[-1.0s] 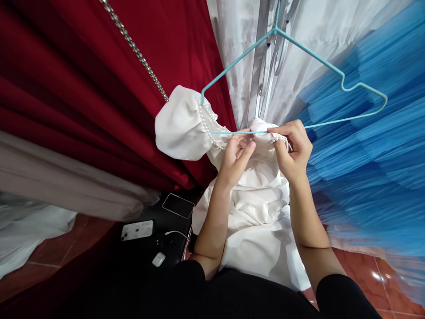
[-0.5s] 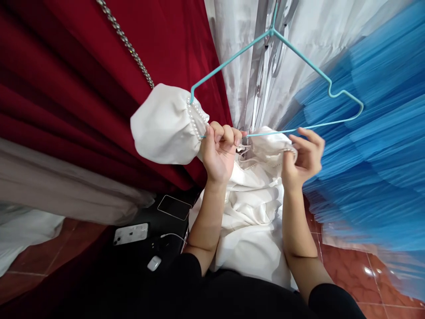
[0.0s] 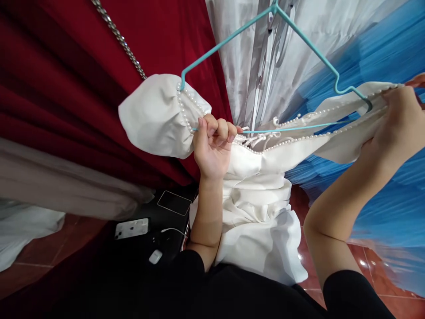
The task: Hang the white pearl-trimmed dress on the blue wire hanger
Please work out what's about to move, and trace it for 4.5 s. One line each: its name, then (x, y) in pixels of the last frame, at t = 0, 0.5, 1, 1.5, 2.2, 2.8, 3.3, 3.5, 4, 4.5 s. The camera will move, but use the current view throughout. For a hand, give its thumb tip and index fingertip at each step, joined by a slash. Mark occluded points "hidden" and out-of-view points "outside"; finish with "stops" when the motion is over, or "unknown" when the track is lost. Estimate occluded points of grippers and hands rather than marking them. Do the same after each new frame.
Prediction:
white pearl-trimmed dress: (252, 184) (252, 185) (252, 189) (245, 187) (250, 189) (253, 191) (250, 189) (250, 189) (251, 193) (248, 196)
blue wire hanger: (269, 78) (266, 77) (268, 81) (267, 79) (265, 78) (246, 79) (248, 77) (245, 75) (246, 78) (273, 77)
left hand: (196, 106)/(208, 135) (198, 105)/(210, 135) (220, 126)/(233, 136) (201, 109)/(190, 87) (231, 142)/(221, 122) (210, 121)/(201, 121) (207, 119)/(201, 120) (206, 119)/(201, 121) (211, 118)/(206, 121) (183, 138)/(177, 138)
right hand: (390, 105)/(423, 90) (348, 92)/(356, 77) (264, 135)/(256, 133) (259, 132)/(250, 128) (262, 137)/(250, 129) (321, 102)/(325, 82) (350, 99)/(347, 91) (341, 96)/(334, 88) (280, 143)/(278, 128) (277, 134)/(268, 125)

